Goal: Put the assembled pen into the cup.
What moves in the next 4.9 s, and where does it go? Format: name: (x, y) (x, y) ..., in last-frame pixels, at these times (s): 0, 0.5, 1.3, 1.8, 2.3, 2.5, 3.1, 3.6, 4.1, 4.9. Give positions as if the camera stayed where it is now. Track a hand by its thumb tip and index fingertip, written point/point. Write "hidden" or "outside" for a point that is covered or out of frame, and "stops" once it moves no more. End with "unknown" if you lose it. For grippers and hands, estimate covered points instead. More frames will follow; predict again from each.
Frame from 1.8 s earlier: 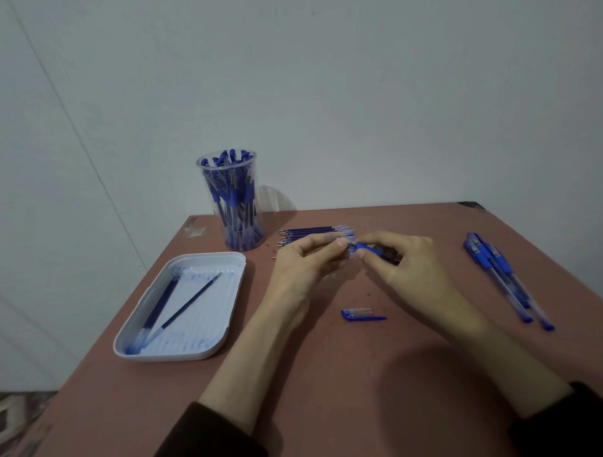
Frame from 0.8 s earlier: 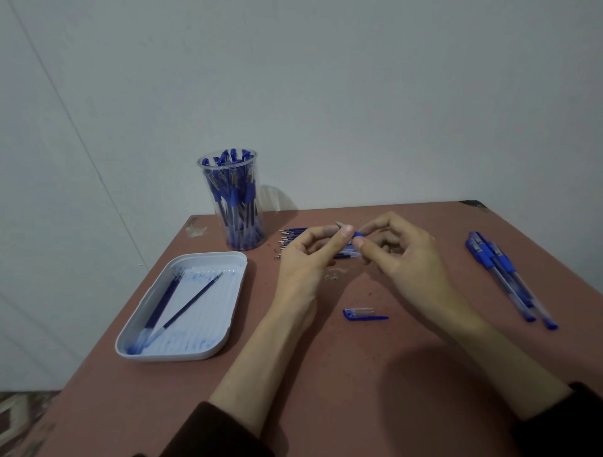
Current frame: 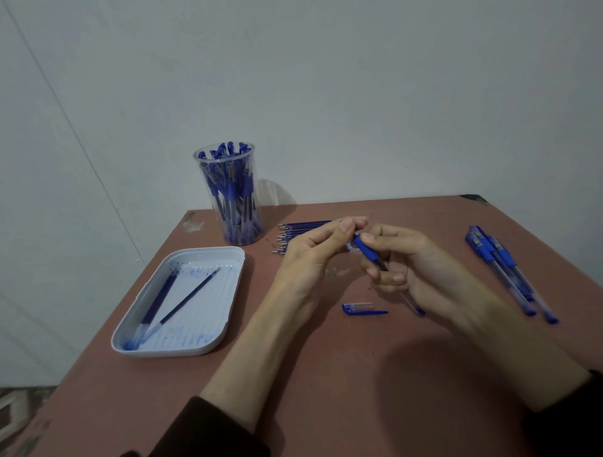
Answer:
blue gel pen: (383, 267) (410, 246) (391, 248) (393, 249) (392, 252) (389, 249) (385, 259) (376, 251) (275, 165) (227, 156)
clear and blue pen cap: (362, 309) (362, 309) (339, 252) (337, 255) (345, 257) (346, 257) (344, 262) (338, 248) (234, 129) (219, 124)
left hand: (356, 225)/(371, 226) (386, 298)/(379, 262) (350, 259)/(353, 245) (352, 260)/(356, 242) (351, 262)/(353, 247) (352, 260)/(356, 251) (361, 269)/(364, 257) (355, 251)/(354, 232) (254, 148)/(251, 135) (223, 135)/(220, 109)
right hand: (360, 241)/(366, 250) (389, 216)/(395, 225) (364, 246)/(356, 240) (366, 256)/(352, 248) (368, 258)/(366, 258) (367, 259)/(359, 256) (362, 262)/(369, 249) (358, 248)/(368, 240) (349, 250)/(342, 243) (345, 268)/(336, 259)

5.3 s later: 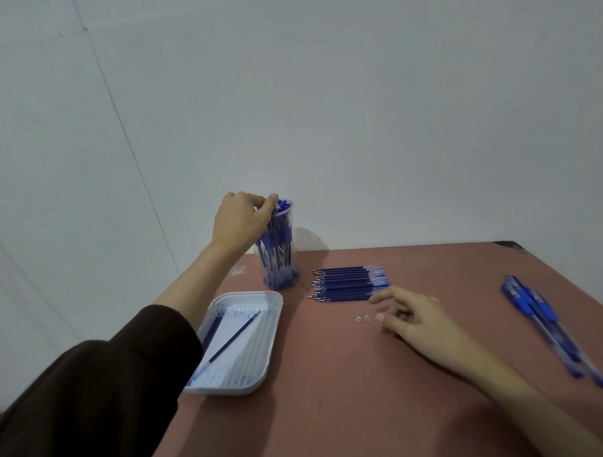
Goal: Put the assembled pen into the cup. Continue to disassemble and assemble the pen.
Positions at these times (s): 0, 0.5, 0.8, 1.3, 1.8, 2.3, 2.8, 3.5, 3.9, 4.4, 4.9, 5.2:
blue gel pen: (564, 337) (564, 337) (565, 330) (566, 319) (450, 314) (423, 330) (437, 312) (396, 315) (397, 304) (399, 313) stops
clear and blue pen cap: (537, 300) (537, 300) (505, 300) (453, 299) (401, 299) (369, 319) (389, 342) (387, 348) stops
silver pen tip cone: hidden hidden hidden hidden hidden hidden (398, 295) (384, 283) (375, 276) (365, 298) stops
left hand: (272, 190)/(268, 215) (338, 229)/(343, 229) (391, 298)/(398, 294) (373, 293)/(382, 287) (363, 296)/(374, 288) (371, 316)/(380, 308) (384, 337)/(386, 335) (370, 286)/(375, 286) (368, 287)/(368, 268) (370, 293)/(365, 283) (370, 288)/(369, 284) (370, 293)/(367, 281)
right hand: (376, 316)/(369, 308) (405, 295)/(394, 291) (512, 280)/(502, 276) (555, 299)/(555, 305) (399, 303)/(397, 305) (374, 320)/(366, 312) (414, 307)/(408, 299) (370, 300)/(364, 296) (380, 287)/(377, 284) (374, 307)/(370, 300) (375, 307)/(377, 304) (375, 305)/(377, 304)

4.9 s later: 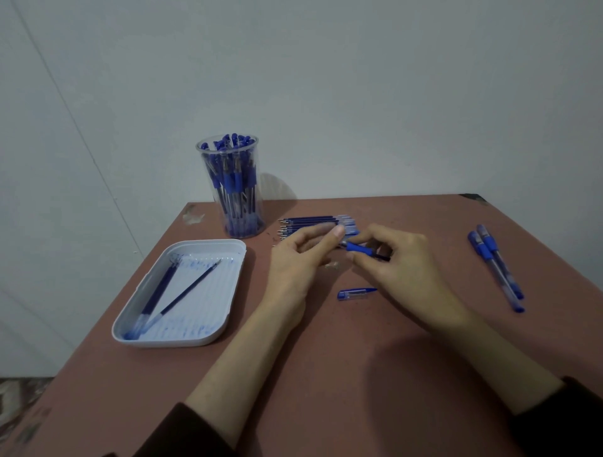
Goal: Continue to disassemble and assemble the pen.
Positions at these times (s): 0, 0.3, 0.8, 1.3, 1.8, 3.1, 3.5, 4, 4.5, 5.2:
blue gel pen: (377, 254) (376, 252) (393, 240) (392, 246) (387, 247) (410, 236) (395, 248) (381, 256) stops
silver pen tip cone: (339, 241) (337, 240) (337, 259) (336, 276) stops
blue ink refill: hidden hidden (360, 223) (356, 229) (341, 243) (337, 246) (329, 251) stops
blue ink refill: (155, 296) (155, 296) (155, 296) (155, 296) (155, 296) (155, 296) (155, 296) (155, 296) (165, 297) (187, 264)
left hand: (342, 232)/(341, 228) (341, 238)/(339, 225) (348, 269)/(345, 262) (348, 278)/(347, 266) (344, 246)/(349, 236) (309, 243)/(314, 243) (293, 232)/(288, 234) (201, 284)/(190, 268) (169, 268)/(179, 263) (199, 246)/(202, 238)
right hand: (346, 253)/(348, 249) (346, 250)/(349, 248) (366, 237)/(369, 233) (364, 240)/(365, 237) (358, 249)/(354, 242) (390, 236)/(385, 229) (373, 249)/(367, 241) (359, 261)/(353, 251) stops

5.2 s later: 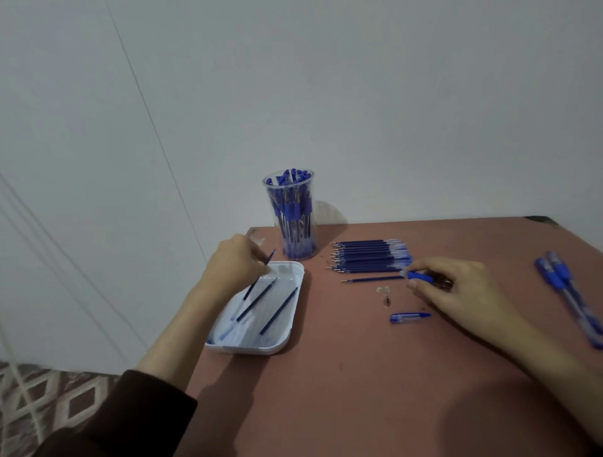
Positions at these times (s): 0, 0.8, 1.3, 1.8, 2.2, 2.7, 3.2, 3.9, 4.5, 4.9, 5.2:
blue gel pen: (435, 281) (442, 273) (444, 272) (445, 273) (444, 274) (443, 276) (444, 269) (440, 272) (437, 272) (433, 277) (431, 277)
silver pen tip cone: (387, 301) (387, 301) (387, 301) (387, 301) (387, 301) (387, 301) (387, 301) (389, 258) (401, 261) (404, 253) (402, 250)
blue ink refill: (254, 283) (360, 247) (357, 246) (362, 249) (363, 250) (367, 251) (404, 227) (407, 262) hidden hidden hidden
left hand: (264, 268)/(266, 260) (345, 237)/(347, 236) (342, 237)/(346, 236) (347, 239)/(349, 236) (347, 238)/(350, 238) (350, 240)/(354, 239) (378, 265)/(390, 255) (385, 258)/(388, 252) (399, 264)/(402, 252) (400, 255)/(397, 246) (400, 251)/(404, 248)
right hand: (412, 285)/(407, 277) (415, 272)/(410, 264) (417, 271)/(412, 262) (415, 274)/(411, 265) (415, 272)/(413, 266) (411, 273)/(409, 267) (424, 251)/(415, 252) (412, 268)/(408, 269) (408, 266)/(407, 265) (410, 255)/(403, 261) (408, 255)/(401, 261)

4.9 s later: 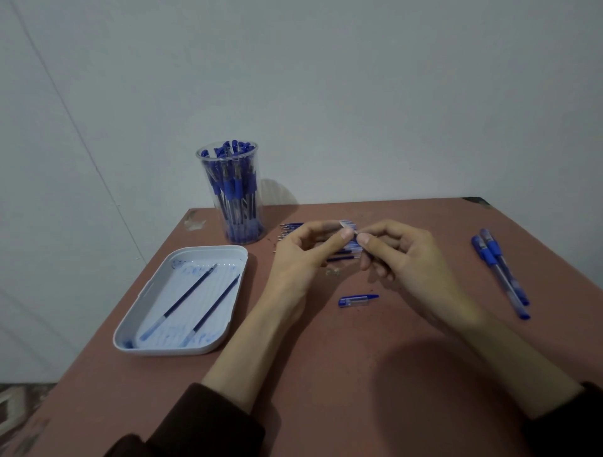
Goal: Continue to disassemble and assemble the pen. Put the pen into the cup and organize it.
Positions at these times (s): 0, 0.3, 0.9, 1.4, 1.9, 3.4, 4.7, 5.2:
blue gel pen: (382, 257) (380, 258) (380, 257) (380, 262) (397, 245) (376, 253) (238, 160) hidden
clear and blue pen cap: (357, 301) (357, 301) (357, 301) (357, 301) (358, 299) (334, 252) (233, 128) hidden
silver pen tip cone: (352, 233) (350, 229) (347, 230) (350, 234) (364, 217) hidden hidden hidden
left hand: (349, 236)/(346, 226) (348, 230)/(353, 227) (351, 232)/(359, 228) (355, 232)/(361, 231) (368, 310)/(363, 292) (348, 258)/(345, 243) (231, 127)/(231, 117) (281, 140)/(279, 143)
right hand: (359, 235)/(352, 242) (356, 235)/(350, 242) (359, 235)/(351, 239) (357, 237)/(356, 251) (377, 233)/(371, 223) (357, 257)/(362, 253) (339, 263)/(333, 240) (372, 242)/(364, 229)

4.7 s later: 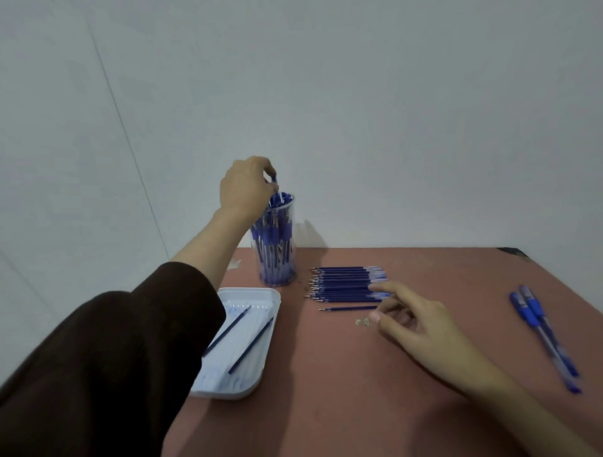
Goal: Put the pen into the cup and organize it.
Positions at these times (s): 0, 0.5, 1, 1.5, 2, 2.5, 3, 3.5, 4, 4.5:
blue gel pen: (549, 331) (549, 331) (549, 331) (567, 330) (436, 321) (422, 341) (428, 339) (441, 338) (463, 327) (415, 338)
clear and blue pen cap: (528, 295) (528, 295) (528, 295) (532, 295) (384, 301) (368, 324) (375, 320) (376, 313) (387, 331) (402, 360)
left hand: (272, 181)/(272, 172) (318, 196)/(315, 196) (386, 299)/(387, 280) (374, 296)/(379, 269) (341, 287)/(350, 268) (370, 317)/(379, 316) (377, 315)/(376, 312) (378, 319)/(379, 307) (383, 327)/(383, 321) (383, 288)/(399, 282)
right hand: (371, 315)/(365, 292) (403, 295)/(395, 282) (535, 292)/(540, 296) (539, 291)/(571, 320) (397, 307)/(387, 295) (369, 327)/(362, 315) (374, 322)/(377, 318) (379, 318)/(377, 308) (429, 315)/(419, 295) (390, 294)/(397, 332)

